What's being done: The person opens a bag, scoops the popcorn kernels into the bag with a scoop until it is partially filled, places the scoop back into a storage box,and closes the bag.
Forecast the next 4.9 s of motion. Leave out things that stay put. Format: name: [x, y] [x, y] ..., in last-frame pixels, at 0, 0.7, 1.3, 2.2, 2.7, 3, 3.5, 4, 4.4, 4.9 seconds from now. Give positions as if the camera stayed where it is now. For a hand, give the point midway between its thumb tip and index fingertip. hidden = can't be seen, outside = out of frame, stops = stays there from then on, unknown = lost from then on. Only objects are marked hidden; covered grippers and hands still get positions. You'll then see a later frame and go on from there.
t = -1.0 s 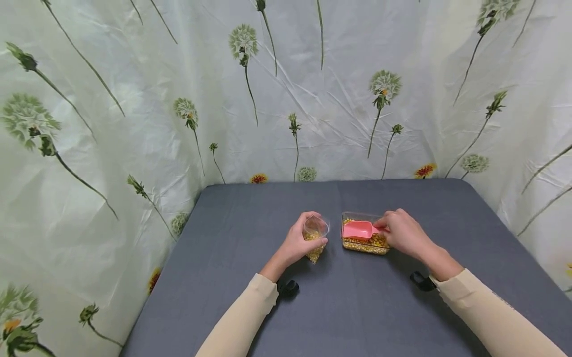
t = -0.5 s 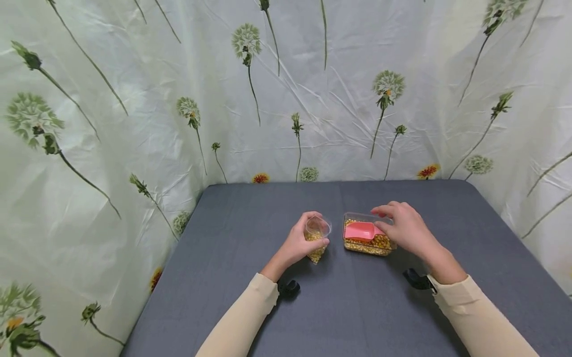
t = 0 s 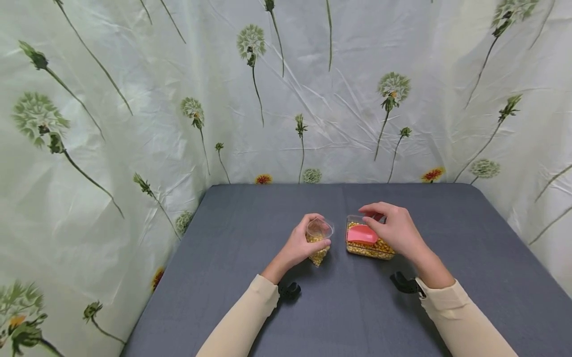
left hand: [325, 231] [325, 230] [320, 222] [316, 221] [315, 222] [312, 223] [310, 223] [311, 228] [311, 228] [315, 231]
right hand: [361, 218] [340, 227] [326, 240] [320, 247] [324, 243] [327, 240] [333, 234] [338, 221] [340, 229] [340, 232]

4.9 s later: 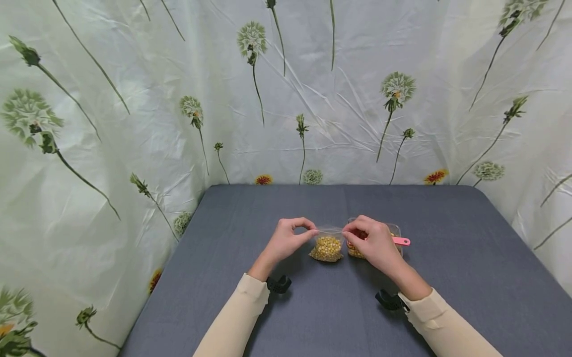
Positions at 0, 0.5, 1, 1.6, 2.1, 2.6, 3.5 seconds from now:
left hand: [316, 233] [319, 235] [322, 237] [327, 240] [330, 243] [325, 241] unknown
right hand: [342, 235] [339, 237] [336, 240] stops

